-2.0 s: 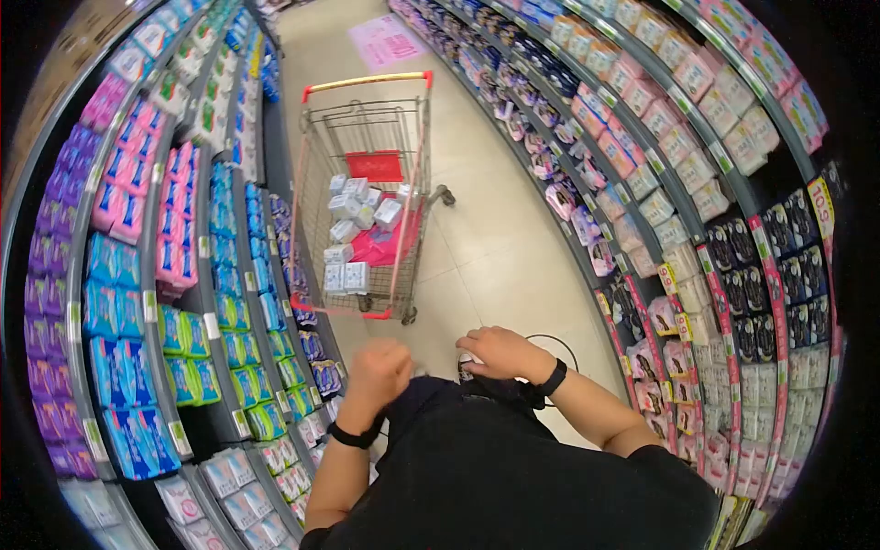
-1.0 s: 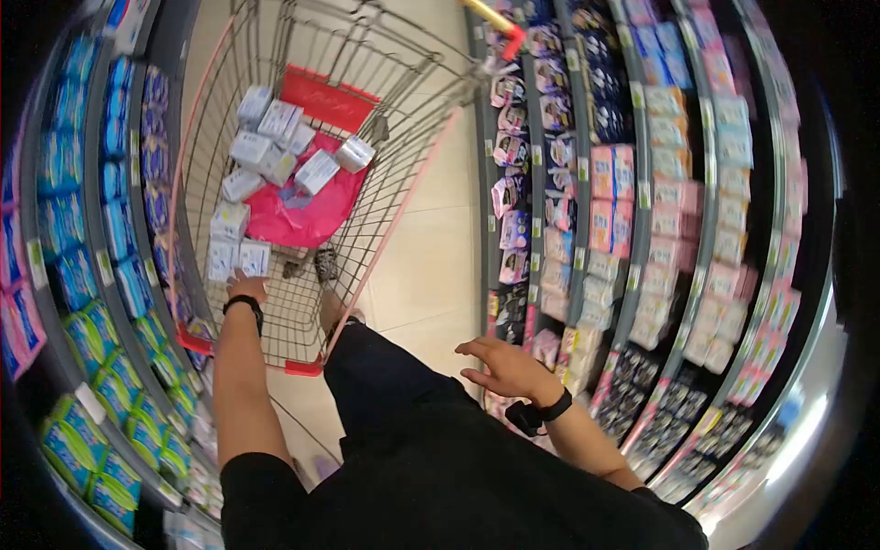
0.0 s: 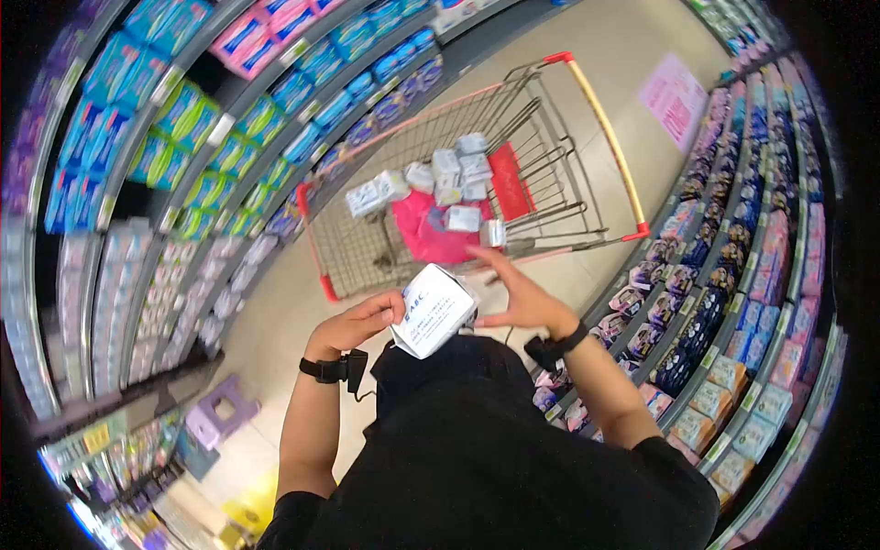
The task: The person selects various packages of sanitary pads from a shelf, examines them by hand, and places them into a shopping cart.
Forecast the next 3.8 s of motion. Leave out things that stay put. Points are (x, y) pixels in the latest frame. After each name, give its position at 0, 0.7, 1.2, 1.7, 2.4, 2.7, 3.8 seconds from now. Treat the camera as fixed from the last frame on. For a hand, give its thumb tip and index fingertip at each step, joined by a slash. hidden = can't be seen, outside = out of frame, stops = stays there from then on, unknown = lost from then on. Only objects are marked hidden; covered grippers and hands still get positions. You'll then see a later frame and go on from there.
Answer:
white ABC pad pack with pink circle: (433, 311) (341, 363) (246, 378) (209, 428) (131, 377) (92, 346) (88, 220)
left hand: (394, 315)/(396, 323) (330, 392)/(295, 351) (233, 403)/(199, 378) (206, 438)/(188, 428) (129, 384)/(120, 374) (95, 359)/(80, 345) (114, 355)/(107, 346)
right hand: (475, 322)/(472, 254) (354, 380)/(348, 328) (266, 405)/(248, 345) (216, 445)/(187, 423) (130, 389)/(114, 378) (92, 353)/(72, 347) (68, 219)/(63, 209)

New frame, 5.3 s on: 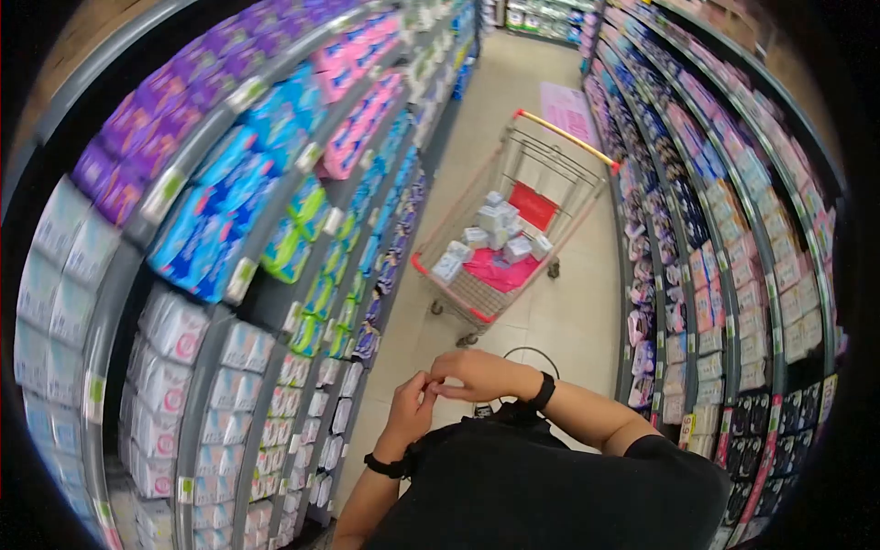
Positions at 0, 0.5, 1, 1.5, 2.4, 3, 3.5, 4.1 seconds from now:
white ABC pad pack with yellow circle: (496, 238) (496, 238) (496, 238) (496, 231) (518, 223) (570, 220) (556, 368) (494, 467)
left hand: (438, 383)/(437, 382) (587, 340)/(577, 334) (601, 271)/(595, 267) (499, 222)/(487, 209) (533, 223)/(520, 222) (610, 231)/(583, 216) (595, 365)/(547, 397) (518, 476)/(501, 498)
right hand: (438, 393)/(434, 383) (590, 336)/(590, 338) (604, 264)/(610, 266) (598, 208)/(599, 206) (604, 194)/(597, 193) (586, 222)/(555, 216) (573, 346)/(540, 351) (499, 429)/(477, 442)

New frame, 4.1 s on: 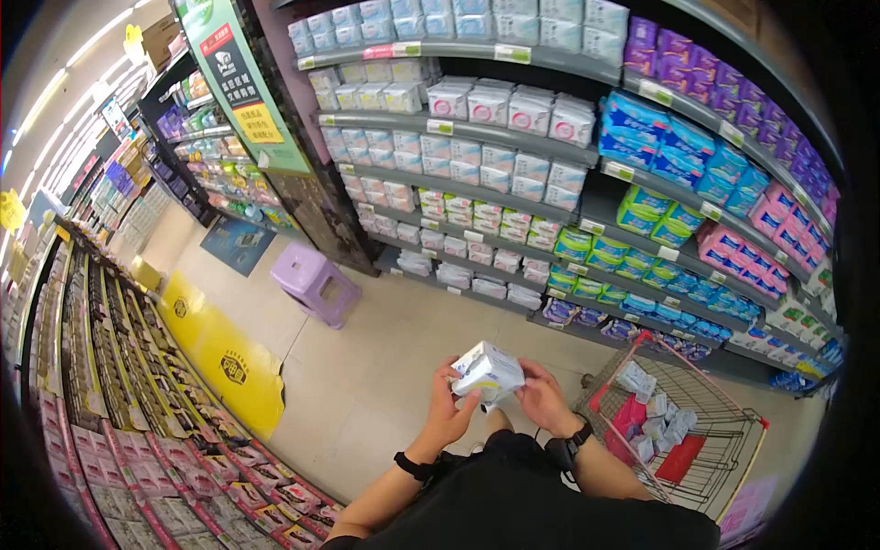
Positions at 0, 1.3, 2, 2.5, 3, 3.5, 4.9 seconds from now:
white ABC pad pack with yellow circle: (487, 374) (334, 129) (337, 79) stops
left hand: (477, 391)/(458, 371) (327, 144)/(321, 138) (333, 90)/(328, 77) (339, 98)/(328, 81) (361, 117)/(368, 103) (454, 186)/(472, 190) (644, 389)/(647, 391)
right hand: (529, 378)/(515, 361) (347, 151)/(353, 133) (332, 99)/(351, 74) (330, 100)/(348, 76) (345, 125)/(365, 99) (446, 193)/(469, 190) (660, 357)/(662, 370)

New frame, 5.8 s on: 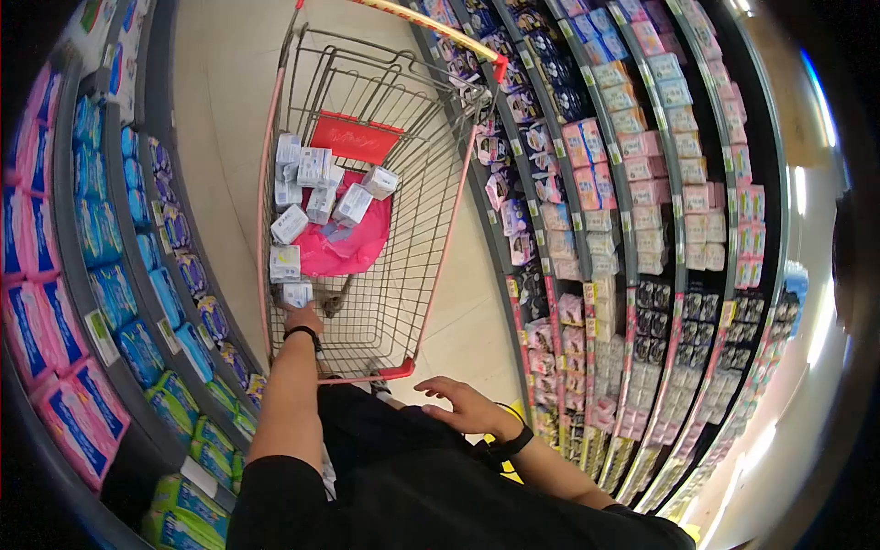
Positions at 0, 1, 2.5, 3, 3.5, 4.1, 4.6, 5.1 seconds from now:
white ABC pad pack with pink circle: (296, 294) (496, 458) outside outside outside outside stops
left hand: (315, 324)/(309, 303) (505, 492)/(448, 461) outside outside outside outside outside outside
right hand: (423, 411)/(416, 388) (531, 422)/(452, 420) outside outside outside outside outside outside

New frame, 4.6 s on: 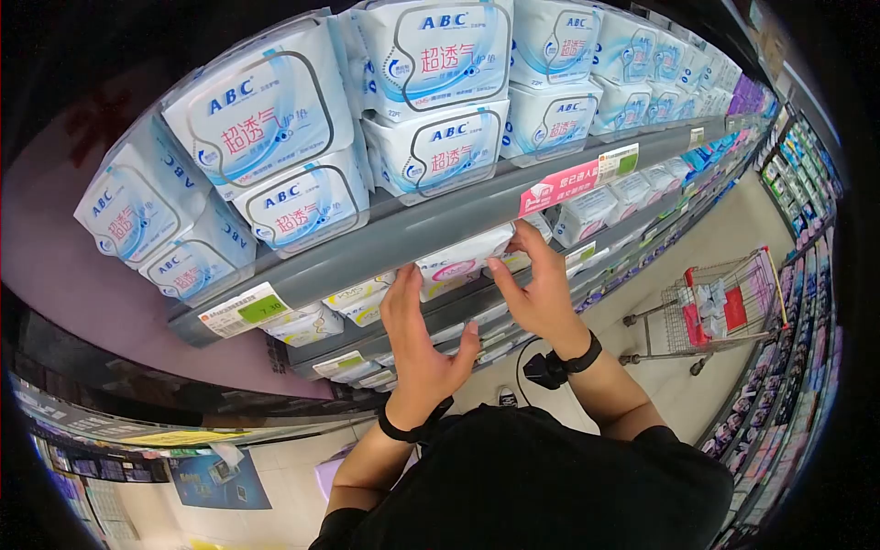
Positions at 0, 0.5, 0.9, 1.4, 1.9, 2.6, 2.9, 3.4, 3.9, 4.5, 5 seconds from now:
white ABC pad pack with pink circle: (463, 257) (465, 260) (556, 249) (601, 192) stops
left hand: (465, 324)/(416, 270) (465, 347)/(427, 291) (542, 370)/(544, 315) (552, 382)/(560, 353) (576, 389)/(582, 374) (721, 396)/(721, 392) (737, 410)/(737, 402) (761, 353)/(762, 346) (687, 309)/(680, 310) (676, 315)/(671, 315) (678, 311)/(675, 313)
right hand: (492, 261)/(507, 216) (494, 280)/(512, 227) (543, 305)/(609, 233) (593, 203)/(642, 164) (590, 300)/(598, 281) (683, 404)/(683, 399) (698, 404)/(702, 395) (730, 338)/(730, 337) (742, 327)/(740, 328) (750, 344)/(747, 343) (753, 354)/(749, 350)

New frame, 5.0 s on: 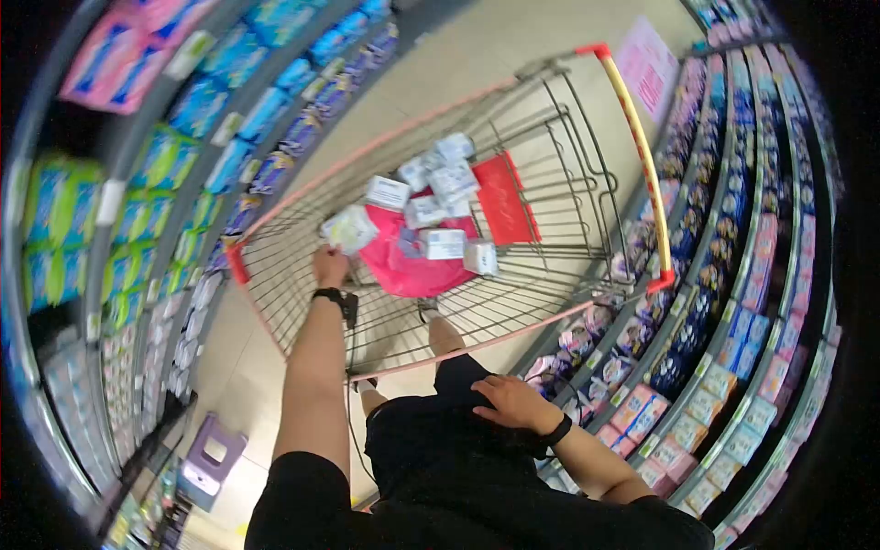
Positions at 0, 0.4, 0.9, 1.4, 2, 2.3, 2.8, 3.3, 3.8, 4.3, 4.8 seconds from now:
white ABC pad pack with yellow circle: (349, 230) (272, 430) (189, 543) (159, 536) hidden hidden hidden hidden hidden hidden hidden
left hand: (336, 245)/(332, 250) (262, 432)/(259, 430) (211, 543)/(208, 544) outside/(176, 549) unknown
right hand: (476, 409)/(477, 386) (309, 459)/(297, 412) (201, 548)/(173, 537) (170, 531)/(155, 525) unknown

